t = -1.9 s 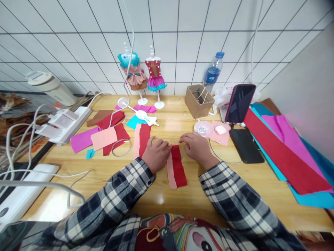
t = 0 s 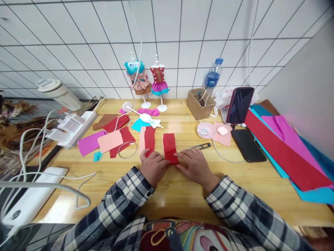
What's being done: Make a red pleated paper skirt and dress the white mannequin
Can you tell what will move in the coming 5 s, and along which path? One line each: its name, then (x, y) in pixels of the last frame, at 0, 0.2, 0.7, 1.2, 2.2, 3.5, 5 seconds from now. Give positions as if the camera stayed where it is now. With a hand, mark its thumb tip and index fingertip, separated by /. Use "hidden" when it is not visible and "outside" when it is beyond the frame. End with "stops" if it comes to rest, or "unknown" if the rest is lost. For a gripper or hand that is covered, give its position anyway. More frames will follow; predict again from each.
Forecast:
red and pink paper strip: (170, 148) (170, 148) (170, 149) (169, 149) (170, 149) (172, 147) (179, 170)
left hand: (170, 162)/(171, 163) (170, 162)/(171, 164) (169, 163)/(168, 164) (168, 164)/(166, 164) (168, 163)/(161, 155) (170, 154)/(171, 155) (172, 151)/(172, 152)
right hand: (177, 164)/(175, 156) (176, 164)/(175, 164) (176, 163)/(177, 165) (176, 161)/(178, 162) (178, 164)/(176, 164) (179, 155)/(177, 154) (179, 150)/(177, 150)

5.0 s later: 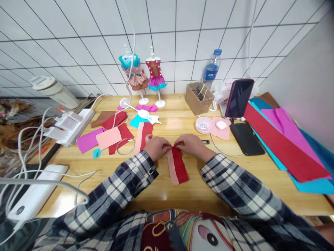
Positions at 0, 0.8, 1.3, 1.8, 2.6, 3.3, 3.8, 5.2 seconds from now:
red and pink paper strip: (177, 165) (179, 165) (178, 165) (178, 165) (178, 160) (178, 161) (178, 162) (172, 145)
left hand: (170, 147)/(170, 148) (170, 148)/(170, 150) (169, 151)/(170, 154) (167, 154)/(172, 152) (176, 160)/(171, 145) (174, 157)/(174, 151) (171, 155)/(172, 155) (169, 158)/(171, 160)
right hand: (177, 146)/(175, 146) (180, 147)/(179, 148) (184, 151)/(182, 151) (180, 148)/(179, 149) (180, 153)/(179, 153) (182, 156)/(181, 156) (182, 156)/(181, 151) (178, 161)/(177, 158)

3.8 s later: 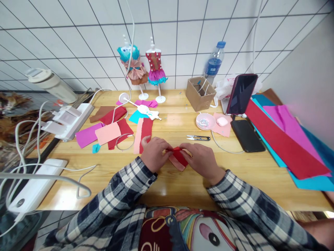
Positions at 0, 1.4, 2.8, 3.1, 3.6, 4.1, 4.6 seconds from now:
red and pink paper strip: (178, 158) (172, 141) (173, 142) (173, 141) (174, 140) (174, 139) (176, 167)
left hand: (171, 151)/(172, 151) (169, 154)/(170, 156) (169, 151)/(166, 145) (169, 151)/(167, 146) (173, 154)/(172, 153) (173, 152)/(172, 152) (175, 160)/(173, 161)
right hand: (182, 151)/(180, 147) (178, 156)/(177, 154) (178, 152)/(181, 144) (178, 153)/(176, 152) (177, 154)/(174, 154) (177, 152)/(177, 153) (181, 158)/(178, 160)

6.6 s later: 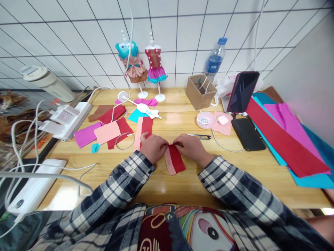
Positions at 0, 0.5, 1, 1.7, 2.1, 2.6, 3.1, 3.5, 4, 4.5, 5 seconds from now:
red and pink paper strip: (174, 160) (175, 160) (174, 159) (180, 156) (179, 152) (175, 149) stops
thin roll of white tape: (125, 141) (125, 141) (125, 141) (125, 141) (125, 141) (125, 142) (125, 143) (129, 131) (159, 142) (161, 145) (161, 145)
left hand: (166, 145)/(168, 146) (165, 148)/(169, 149) (165, 150)/(170, 150) (172, 146)/(168, 141) (168, 139)/(167, 141) (145, 136)/(143, 135) (124, 150)/(125, 147) (130, 138)/(130, 137) (161, 155)/(165, 155) (163, 157)/(170, 155) (164, 156)/(167, 153)
right hand: (177, 145)/(174, 145) (180, 146)/(177, 148) (185, 148)/(175, 146) (188, 144)/(181, 145) (185, 145)/(176, 142) (191, 140)/(182, 136) (192, 139)/(185, 137) (188, 138)/(181, 135) (169, 152)/(170, 144) (169, 155)/(169, 146) (169, 152)/(173, 146)

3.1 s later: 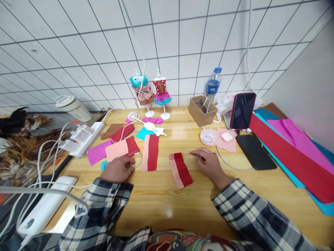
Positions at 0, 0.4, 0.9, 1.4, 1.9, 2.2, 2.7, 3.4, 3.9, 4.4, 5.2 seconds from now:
thin roll of white tape: (134, 160) (138, 149) (165, 161) (167, 164) (167, 164) (163, 166) (164, 167) (150, 156) stops
left hand: (132, 167)/(133, 164) (139, 156)/(138, 154) (167, 173)/(172, 174) (170, 175)/(176, 174) (170, 175)/(173, 171) (170, 175)/(170, 174) (162, 169)/(163, 172) (168, 171)/(168, 171) (172, 171)/(173, 173) (169, 170)/(174, 171) (169, 175)/(174, 172)
right hand: (198, 157)/(190, 154) (194, 156)/(187, 153) (175, 172)/(177, 163) (176, 174)/(175, 165) (175, 171)/(179, 165) (176, 171)/(172, 170) (173, 176)/(170, 174) (176, 167)/(176, 169) (174, 170)/(174, 169) stops

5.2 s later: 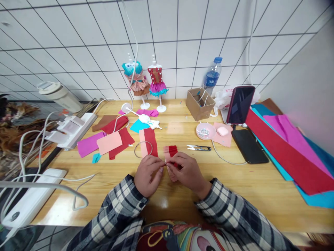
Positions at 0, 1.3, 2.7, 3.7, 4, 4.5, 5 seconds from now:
small piece of white tape: (165, 162) (164, 164) (199, 93) hidden hidden hidden hidden
left hand: (162, 168)/(168, 166) (163, 165)/(166, 166) (162, 170)/(170, 170) (158, 169)/(165, 167) (159, 171)/(164, 172) (160, 170)/(165, 167) (171, 179)/(174, 172)
right hand: (168, 164)/(166, 164) (168, 165)/(165, 164) (202, 91)/(203, 89) (166, 166)/(163, 161) (164, 169)/(162, 167) (165, 170)/(158, 165) (172, 165)/(169, 167)

